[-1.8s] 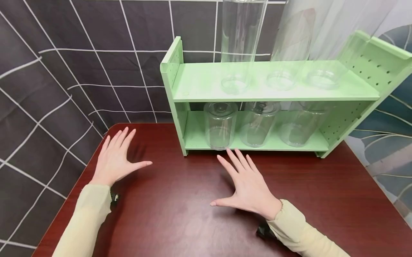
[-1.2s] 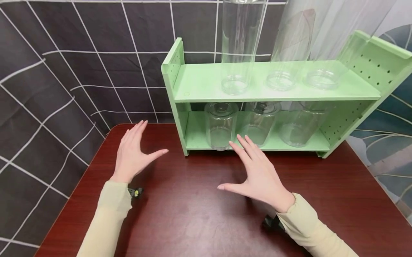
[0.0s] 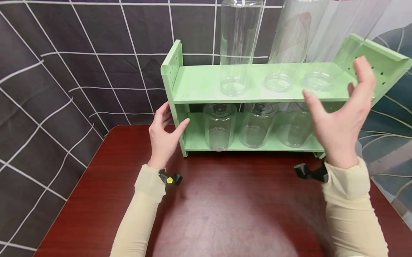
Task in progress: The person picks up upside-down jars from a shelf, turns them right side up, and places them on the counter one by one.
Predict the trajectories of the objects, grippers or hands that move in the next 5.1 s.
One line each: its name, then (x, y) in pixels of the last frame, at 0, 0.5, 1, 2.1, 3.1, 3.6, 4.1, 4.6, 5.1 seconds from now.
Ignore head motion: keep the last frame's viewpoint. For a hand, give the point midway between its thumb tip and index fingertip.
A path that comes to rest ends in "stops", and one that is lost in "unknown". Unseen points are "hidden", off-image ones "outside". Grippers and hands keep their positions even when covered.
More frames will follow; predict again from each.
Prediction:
tall clear plastic jar with lid: (341, 39) (341, 39) (342, 38) (349, 42) (294, 104) (265, 130) (245, 141) (231, 151) (230, 150)
left hand: (181, 110) (178, 107) (178, 107) (178, 108) (178, 108) (179, 110) (196, 138) (223, 163) (217, 164)
right hand: (334, 74) (365, 31) (355, 32) (362, 37) (298, 99) (269, 128) (252, 141) (239, 149) (240, 148)

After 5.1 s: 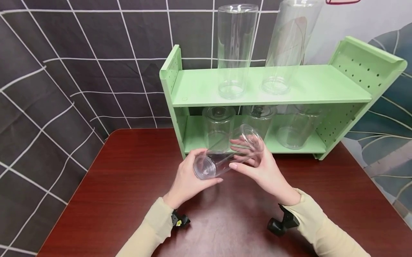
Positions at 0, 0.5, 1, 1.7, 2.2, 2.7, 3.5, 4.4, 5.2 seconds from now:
tall clear plastic jar with lid: (229, 152) (221, 155) (183, 158) (155, 150) (150, 137) (152, 135) stops
left hand: (217, 166) (202, 157) (176, 153) (148, 141) (144, 126) (148, 121) (143, 117) (194, 105) (281, 96)
right hand: (239, 150) (260, 143) (328, 117) (369, 105) (364, 103) (367, 102) (367, 104) stops

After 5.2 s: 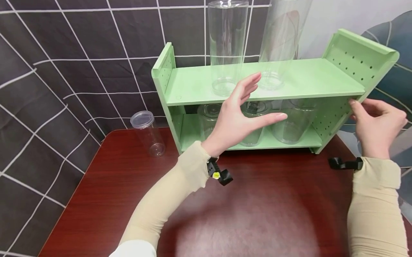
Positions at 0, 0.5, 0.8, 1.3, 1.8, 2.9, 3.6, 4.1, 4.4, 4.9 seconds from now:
tall clear plastic jar with lid: (281, 39) (281, 39) (281, 39) (281, 39) (290, 39) (265, 87) (253, 134) (242, 154) (233, 158) (230, 162)
left hand: (273, 92) (277, 64) (275, 56) (279, 57) (287, 59) (264, 105) (253, 146) (240, 164) (232, 168) (227, 172)

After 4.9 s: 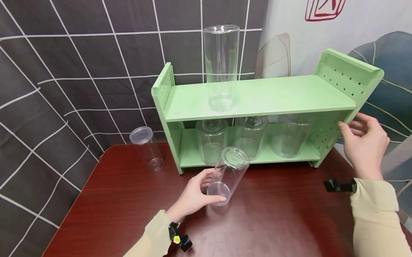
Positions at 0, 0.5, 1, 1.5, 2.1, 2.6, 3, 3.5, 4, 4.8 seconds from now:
tall clear plastic jar with lid: (227, 176) (226, 177) (224, 185) (221, 187) (236, 181) (259, 172) (275, 167) (297, 162) (334, 160) (344, 164)
left hand: (225, 185) (218, 181) (223, 187) (223, 183) (170, 143) (173, 128) stops
right hand: (354, 117) (294, 134) (233, 185) (230, 188) (241, 188) (265, 176) (277, 169) (300, 166) (336, 167) (343, 172)

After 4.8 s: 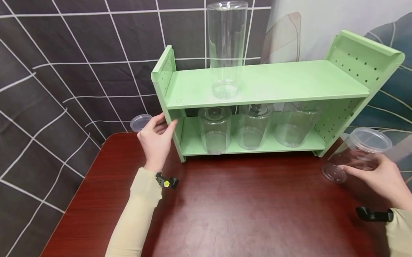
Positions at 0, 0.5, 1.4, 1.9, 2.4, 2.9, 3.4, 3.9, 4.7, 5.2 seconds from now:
tall clear plastic jar with lid: (226, 49) (226, 49) (226, 49) (226, 49) (226, 49) (226, 49) (227, 50) (231, 47) (258, 51) (268, 82)
right hand: (349, 163) (359, 158) (375, 124) (310, 121) (258, 93) (236, 66) (231, 71) (234, 70) (255, 81) (268, 110)

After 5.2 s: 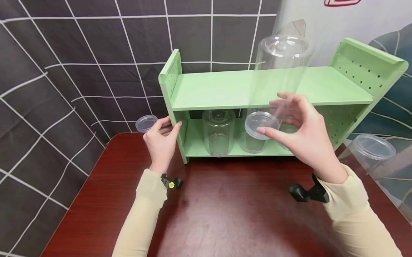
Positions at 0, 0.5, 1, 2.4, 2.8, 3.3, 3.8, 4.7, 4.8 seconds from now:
tall clear plastic jar with lid: (273, 86) (285, 116) (262, 148) (238, 177) (237, 180) (232, 175) (208, 166) (155, 153) (141, 149)
left hand: (177, 119) (179, 119) (178, 119) (236, 178) (234, 181) (228, 179) (208, 172) (156, 160) (144, 156)
right hand: (272, 113) (281, 141) (267, 161) (248, 177) (242, 180) (256, 163) (320, 129) (363, 104) (363, 104)

